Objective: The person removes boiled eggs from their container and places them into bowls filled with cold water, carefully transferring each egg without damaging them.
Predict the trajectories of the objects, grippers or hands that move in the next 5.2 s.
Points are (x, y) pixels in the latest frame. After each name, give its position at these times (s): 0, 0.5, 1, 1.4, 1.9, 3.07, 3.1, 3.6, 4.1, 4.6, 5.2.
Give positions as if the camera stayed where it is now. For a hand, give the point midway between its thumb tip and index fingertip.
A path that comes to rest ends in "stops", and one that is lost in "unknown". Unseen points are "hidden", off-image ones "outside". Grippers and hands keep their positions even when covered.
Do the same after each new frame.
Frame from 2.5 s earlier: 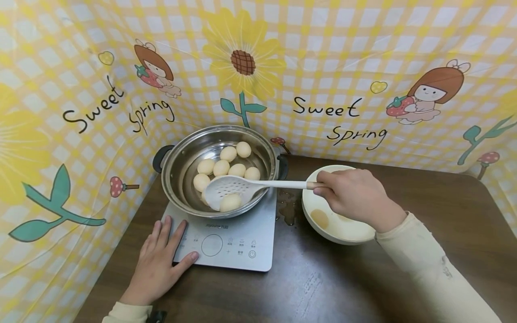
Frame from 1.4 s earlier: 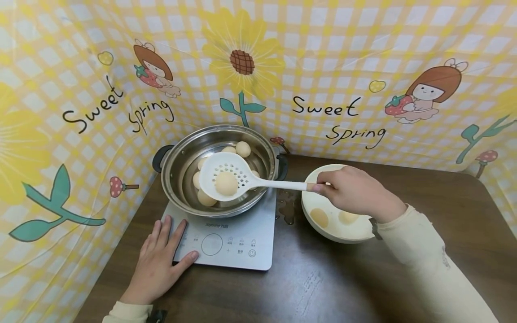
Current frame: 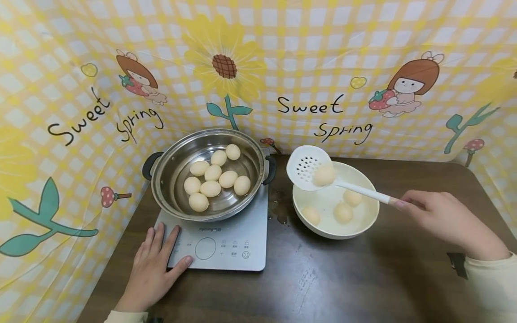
white slotted spoon with wooden grip: (343, 184) (356, 190) (364, 177) (365, 179) (369, 183) (368, 179) (366, 178) (302, 155) (273, 165) (271, 173) (255, 182)
beige boiled egg: (324, 175) (327, 191) (317, 213) stops
beige boiled egg: (242, 185) (242, 185) (242, 185) (242, 185) (242, 185) (242, 185) (242, 185) (242, 185) (242, 185) (234, 195) (213, 206)
right hand: (385, 204) (395, 214) (405, 206) (407, 207) (415, 209) (417, 204) (415, 203) (350, 179) (316, 173) (313, 178) (295, 182)

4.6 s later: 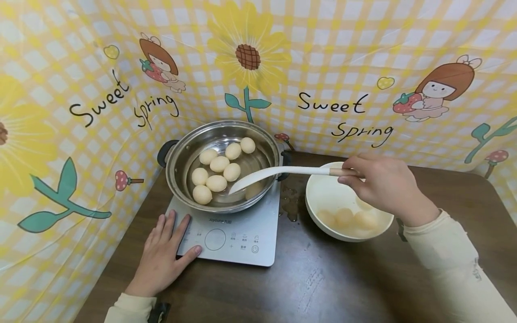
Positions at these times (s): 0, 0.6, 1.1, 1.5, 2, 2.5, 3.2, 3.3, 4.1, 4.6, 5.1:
white slotted spoon with wooden grip: (288, 170) (273, 178) (262, 183) (261, 182) (278, 177) (312, 175) (368, 189) (373, 192) (393, 173) (386, 177) (330, 152)
beige boiled egg: (254, 189) (232, 200) (221, 199) (214, 190) (230, 175) (263, 165) (323, 174) (328, 178) (343, 212) stops
right hand: (333, 178) (313, 181) (304, 184) (302, 185) (319, 183) (354, 186) (413, 206) (418, 211) (438, 209) (434, 210) (378, 189)

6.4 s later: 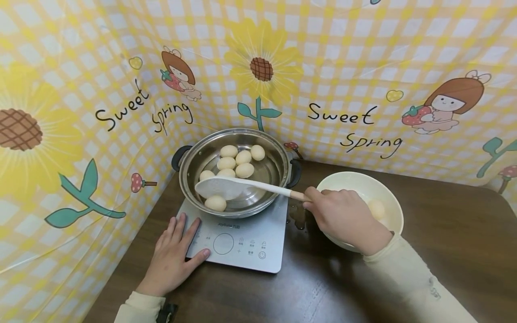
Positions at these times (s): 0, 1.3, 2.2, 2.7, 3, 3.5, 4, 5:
white slotted spoon with wooden grip: (257, 184) (264, 193) (283, 187) (320, 181) (344, 185) (380, 200) (384, 200) (386, 185)
beige boiled egg: (215, 204) (224, 203) (242, 186) (279, 175) (304, 174) (342, 189) (349, 199) (328, 206)
right hand: (299, 203) (308, 199) (334, 197) (366, 195) (393, 199) (433, 227) (439, 232) (441, 219)

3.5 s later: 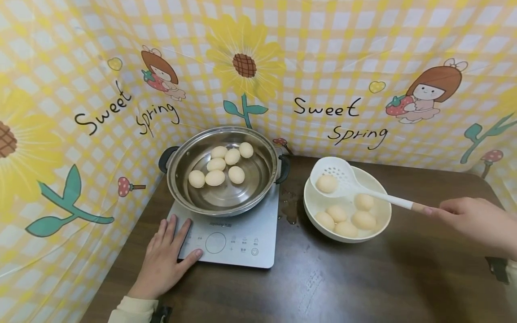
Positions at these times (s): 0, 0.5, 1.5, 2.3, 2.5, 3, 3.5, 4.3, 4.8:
white slotted spoon with wooden grip: (368, 191) (371, 191) (372, 177) (289, 154) (280, 158) (271, 166) (268, 184) (259, 189) (258, 187)
beige boiled egg: (327, 183) (333, 192) (311, 200) stops
beige boiled egg: (236, 175) (236, 175) (236, 175) (236, 175) (236, 175) (230, 185) (232, 201) (217, 202) (214, 194)
right hand: (418, 215) (424, 220) (425, 207) (340, 182) (328, 182) (316, 184) (316, 196) (306, 194) (305, 193)

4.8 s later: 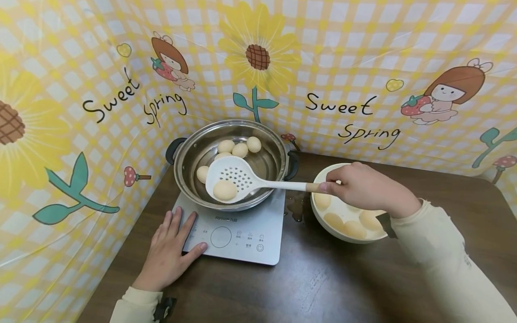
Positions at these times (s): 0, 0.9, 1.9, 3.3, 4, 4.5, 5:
white slotted spoon with wooden grip: (268, 184) (315, 181) (392, 201) (362, 170) (265, 158) (267, 168) (268, 182)
beige boiled egg: (225, 189) (272, 174) (344, 190) (359, 185) hidden hidden hidden
beige boiled egg: (224, 173) (224, 173) (224, 173) (224, 173) (224, 173) (225, 186) (226, 198)
right hand: (316, 192) (369, 199) (439, 233) (408, 208) (308, 181) (312, 187) (316, 198)

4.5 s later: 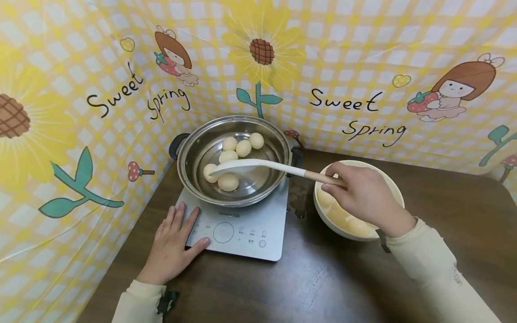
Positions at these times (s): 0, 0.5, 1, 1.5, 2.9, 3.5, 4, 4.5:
white slotted spoon with wooden grip: (270, 164) (270, 178) (265, 184) (264, 184) (354, 182) (412, 203) (429, 202) (428, 202)
beige boiled egg: (228, 182) (229, 194) (223, 192) (217, 186) (304, 165) (360, 181) (374, 194) (361, 206)
right hand: (315, 184) (319, 195) (309, 195) (307, 192) (410, 208) (466, 236) (490, 240) (485, 239)

